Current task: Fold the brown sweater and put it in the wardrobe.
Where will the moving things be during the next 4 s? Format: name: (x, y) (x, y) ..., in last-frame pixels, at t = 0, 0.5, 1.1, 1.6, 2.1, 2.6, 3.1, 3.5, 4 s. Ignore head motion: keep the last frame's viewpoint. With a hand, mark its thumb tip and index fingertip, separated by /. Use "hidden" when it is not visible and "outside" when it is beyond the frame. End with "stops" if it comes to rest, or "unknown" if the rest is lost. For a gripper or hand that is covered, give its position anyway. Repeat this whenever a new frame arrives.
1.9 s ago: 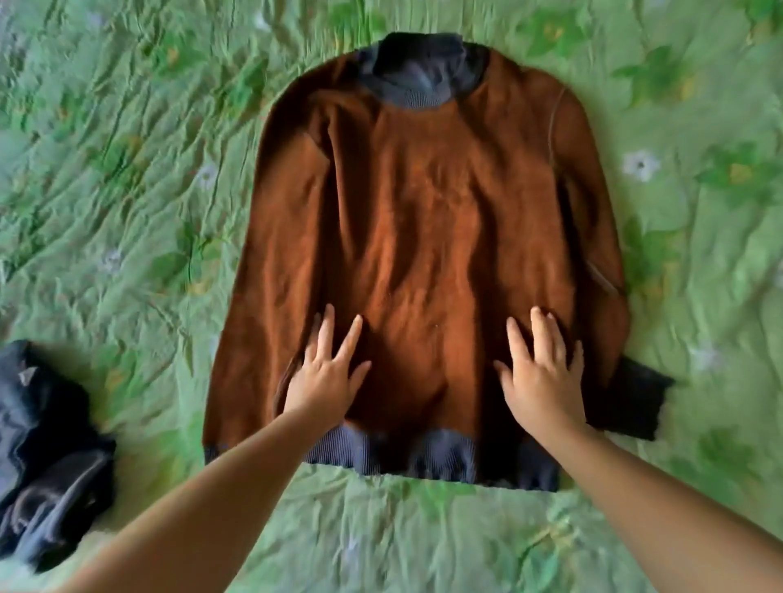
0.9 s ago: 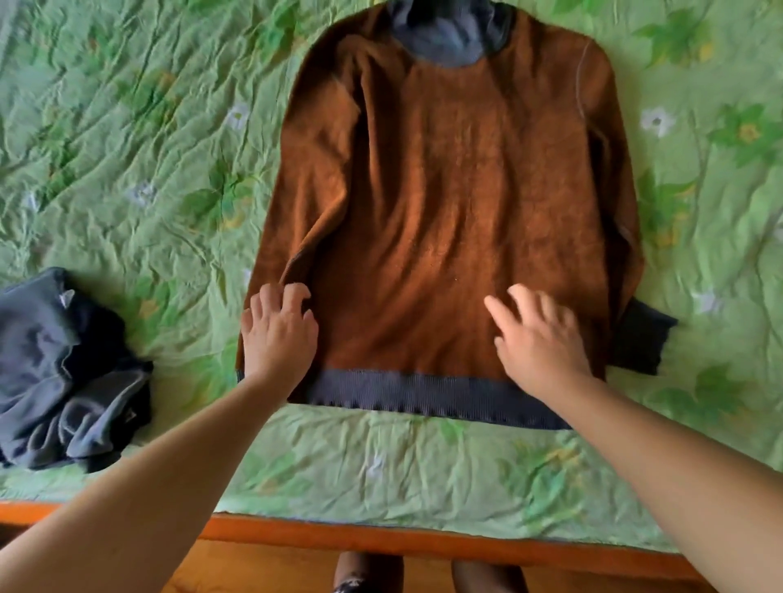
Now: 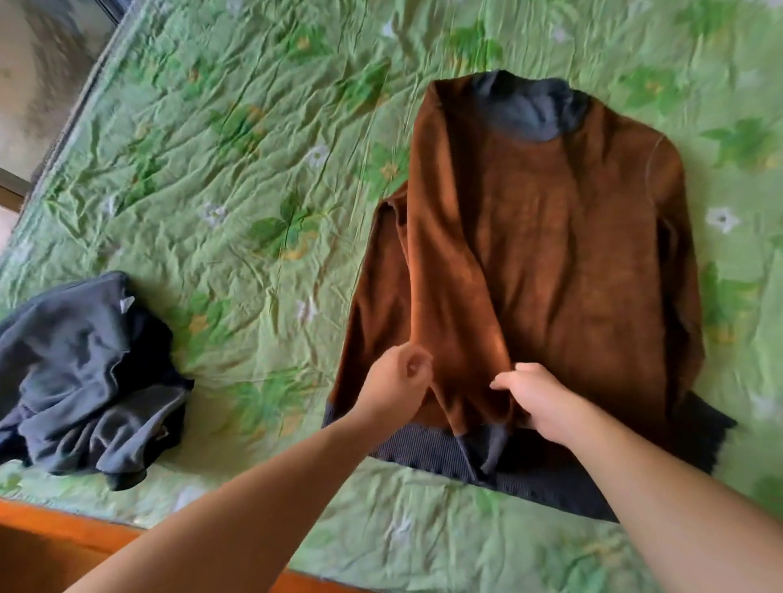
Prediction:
brown sweater with grey trim: (526, 287) (525, 285) (510, 261) (509, 261) (516, 271) (521, 286) (557, 291) (553, 286) (526, 284)
left hand: (426, 364)/(432, 361) (416, 264)/(414, 256) (378, 196)/(375, 183) (394, 240)/(364, 219) (455, 401)/(458, 384) (476, 402)/(479, 373) (703, 381)/(714, 392) (620, 408)/(605, 404) (599, 399)/(598, 406)
right hand: (488, 385)/(487, 382) (493, 317)/(510, 324) (437, 114)/(437, 123) (451, 166)/(453, 169) (490, 401)/(493, 408) (648, 399)/(670, 387) outside (604, 456)/(600, 443) (611, 485)/(591, 472)

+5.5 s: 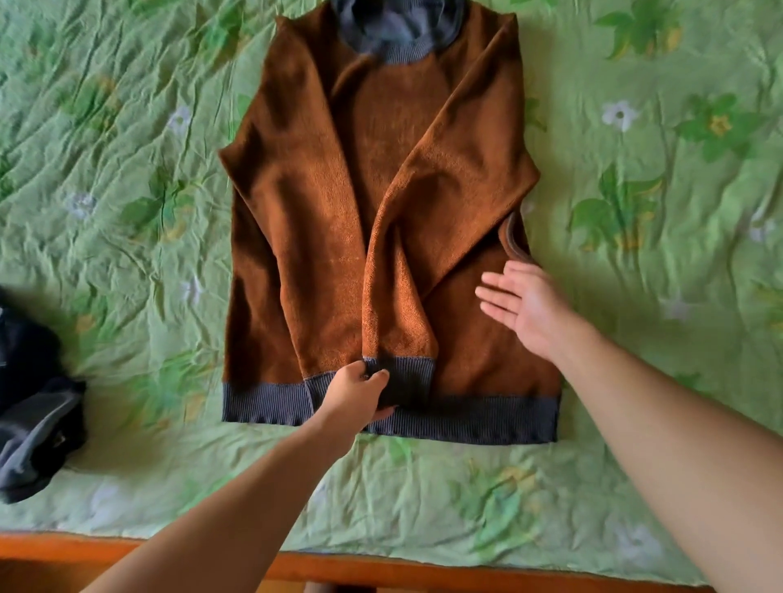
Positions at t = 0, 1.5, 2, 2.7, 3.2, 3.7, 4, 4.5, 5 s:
brown sweater with grey trim: (389, 220) (401, 228) (408, 218) (403, 206) (400, 204) (399, 216) (399, 214) (388, 185) (394, 146)
left hand: (383, 370)/(386, 373) (450, 121)/(461, 107) (473, 81)/(478, 52) (255, 49)/(246, 60) (326, 95)/(302, 60) (360, 306)/(342, 264) (347, 437)/(352, 364) (286, 317)/(330, 306) (343, 269)/(349, 201)
right hand: (506, 274)/(504, 263) (530, 154)/(527, 145) (560, 155)/(567, 148) (528, 24)/(536, 40) (466, 91)/(507, 60) (414, 329)/(427, 278) (418, 444)/(405, 372) (461, 324)/(432, 324) (435, 270)/(432, 218)

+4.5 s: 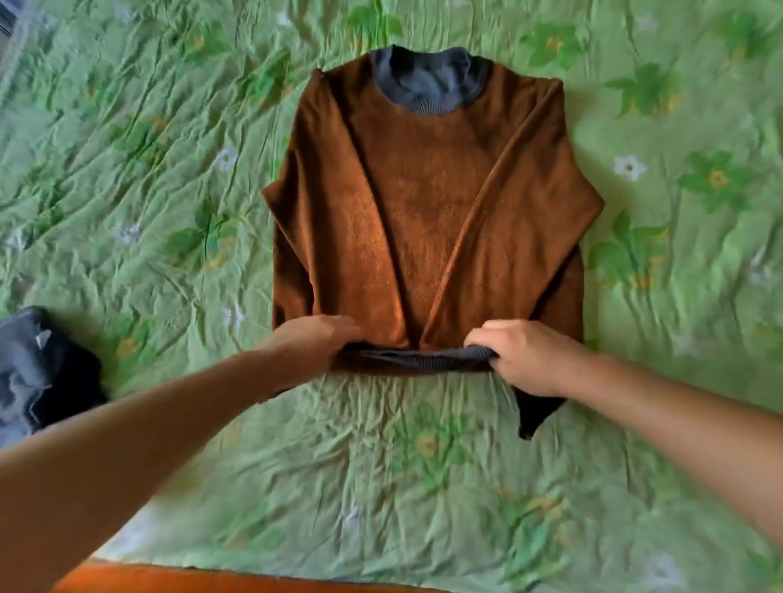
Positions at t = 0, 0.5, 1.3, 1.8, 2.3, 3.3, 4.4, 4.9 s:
brown sweater with grey trim: (431, 226) (431, 190) (427, 292) (424, 301) (429, 287) (429, 259) (426, 264) (423, 291)
left hand: (330, 344)/(371, 335) (380, 299)/(387, 238) (376, 405)/(341, 366) (380, 327)/(377, 328) (370, 269)/(379, 268) (387, 320)/(387, 277) (262, 321)/(283, 316) (351, 302)/(370, 277)
right hand: (496, 355)/(468, 355) (467, 303)/(464, 255) (477, 408)/(494, 384) (465, 330)/(461, 321) (479, 278)/(485, 270) (433, 329)/(440, 295) (552, 359)/(539, 345) (494, 297)/(490, 290)

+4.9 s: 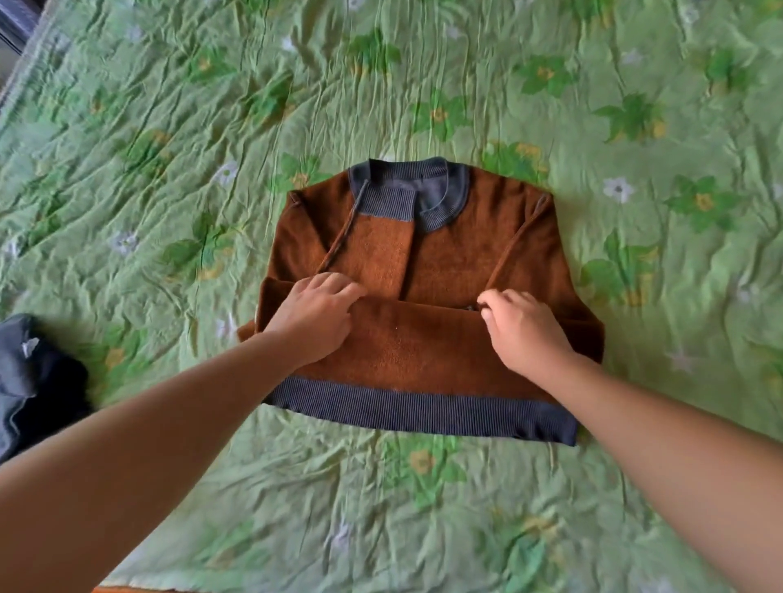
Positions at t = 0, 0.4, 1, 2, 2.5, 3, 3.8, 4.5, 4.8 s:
brown sweater with grey trim: (418, 306) (427, 305) (432, 304) (419, 299) (420, 281) (421, 274) (420, 275) (450, 259) (497, 266)
left hand: (346, 315)/(366, 291) (400, 319)/(405, 305) (419, 216)/(416, 220) (282, 362)/(257, 339) (267, 234)/(273, 236) (370, 280)/(361, 240) (315, 279)/(281, 240) (392, 327)/(384, 285) (575, 334)/(564, 307)
right hand: (489, 312)/(485, 305) (468, 329)/(470, 317) (468, 196)/(478, 196) (541, 375)/(586, 368) (570, 233)/(558, 239) (430, 294)/(443, 250) (377, 232)/(369, 198) (418, 194)/(393, 196) (565, 208)/(537, 205)

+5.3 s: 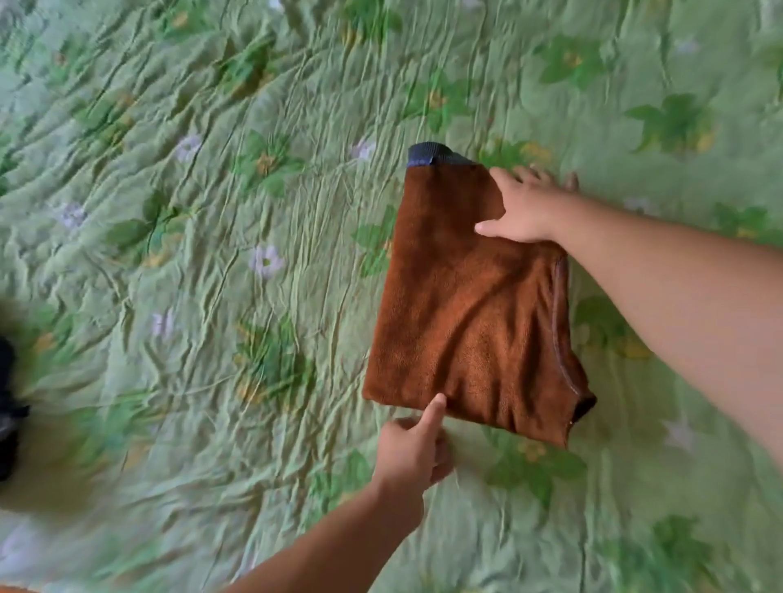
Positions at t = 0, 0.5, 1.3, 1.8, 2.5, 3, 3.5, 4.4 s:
brown sweater with grey trim: (475, 300) (425, 315) (402, 330) (408, 330) (407, 370) hidden hidden hidden
left hand: (445, 399)/(441, 427) (333, 319)/(328, 307) (367, 323)/(358, 274) (332, 327)/(303, 277) (302, 356)/(298, 284) unknown
right hand: (475, 228)/(497, 170) (496, 268)/(524, 251) (392, 315)/(408, 273) (473, 311)/(512, 272) (513, 385)/(496, 321) unknown

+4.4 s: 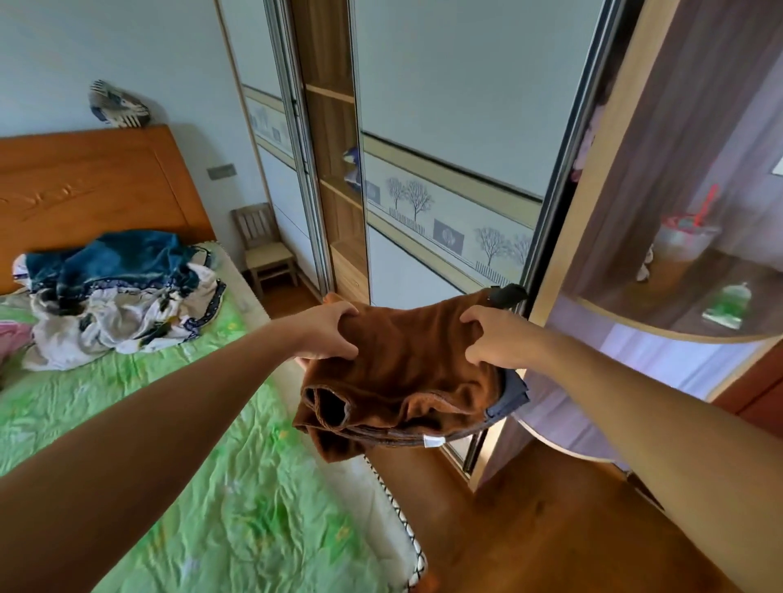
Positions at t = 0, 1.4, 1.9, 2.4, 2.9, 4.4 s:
brown sweater with grey trim: (410, 373) (300, 182) (275, 135) (291, 83) (336, 72) (428, 72)
left hand: (359, 353)/(362, 313) (270, 183)/(267, 168) (250, 131)/(252, 120) (276, 74)/(282, 65) (324, 61)/(334, 52) (427, 52)/(441, 53)
right hand: (472, 357)/(457, 316) (327, 173)/(323, 165) (305, 120)/(302, 120) (323, 66)/(324, 70) (368, 57)/(370, 63) (438, 58)/(464, 52)

